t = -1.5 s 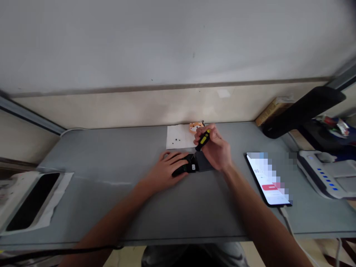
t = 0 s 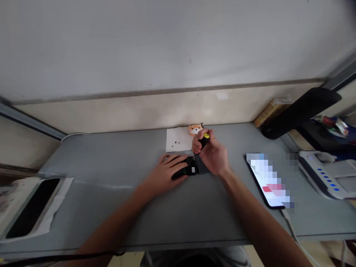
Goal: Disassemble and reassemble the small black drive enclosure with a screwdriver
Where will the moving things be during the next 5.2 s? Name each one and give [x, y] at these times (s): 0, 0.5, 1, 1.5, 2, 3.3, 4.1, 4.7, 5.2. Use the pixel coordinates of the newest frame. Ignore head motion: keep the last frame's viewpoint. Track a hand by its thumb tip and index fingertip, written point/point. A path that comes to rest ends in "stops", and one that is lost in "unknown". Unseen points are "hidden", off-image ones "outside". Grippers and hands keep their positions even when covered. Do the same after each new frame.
black and yellow screwdriver: [202, 143] [202, 142] [202, 144] [201, 144] [202, 146] [200, 147] [196, 150] stops
left hand: [186, 174]/[189, 167] [186, 174]/[189, 166] [186, 174]/[189, 167] [185, 174]/[189, 166] [185, 174]/[188, 166] [186, 173]/[189, 159] stops
right hand: [210, 125]/[202, 139] [210, 123]/[203, 139] [208, 127]/[202, 139] [207, 127]/[201, 139] [211, 132]/[203, 144] [203, 137]/[198, 149] [201, 138]/[196, 150] [203, 137]/[198, 147] [202, 136]/[198, 147]

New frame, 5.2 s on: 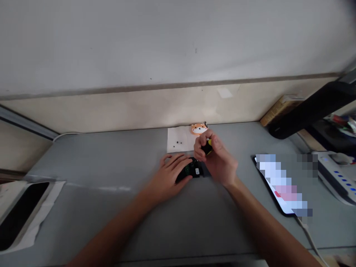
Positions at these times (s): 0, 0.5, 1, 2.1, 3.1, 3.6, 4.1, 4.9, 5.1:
right hand: [212, 133]/[206, 146] [209, 138]/[204, 150] [207, 139]/[203, 152] [207, 139]/[203, 152] [206, 139]/[203, 152] [209, 138]/[203, 152] stops

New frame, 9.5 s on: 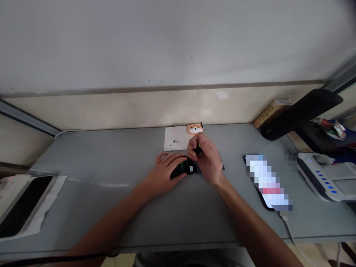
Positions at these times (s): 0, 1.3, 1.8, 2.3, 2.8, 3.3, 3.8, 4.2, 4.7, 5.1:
black and yellow screwdriver: [197, 151] [227, 138] [178, 139] [178, 144] stops
left hand: [186, 172]/[188, 160] [184, 143]/[183, 146] [170, 154]/[171, 159] stops
right hand: [200, 137]/[195, 150] [240, 119]/[234, 133] [179, 123]/[180, 136] [181, 128]/[179, 141] [180, 129]/[178, 142] [182, 129]/[179, 142] [180, 131]/[177, 144] stops

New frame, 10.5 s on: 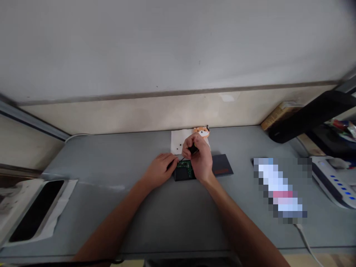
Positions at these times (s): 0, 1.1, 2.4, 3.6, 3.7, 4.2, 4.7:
black and yellow screwdriver: [192, 150] [191, 150] [193, 149] [227, 137] [230, 138] [243, 137] [254, 137]
left hand: [178, 160]/[179, 164] [178, 160]/[178, 165] [178, 160]/[178, 164] [185, 156]/[186, 158] [189, 153]/[190, 155] [197, 162]/[197, 148] [190, 175]/[194, 155]
right hand: [193, 136]/[191, 147] [193, 136]/[190, 147] [194, 135]/[190, 147] [239, 123]/[235, 132] [245, 123]/[241, 132] [257, 121]/[252, 131] [273, 119]/[264, 131]

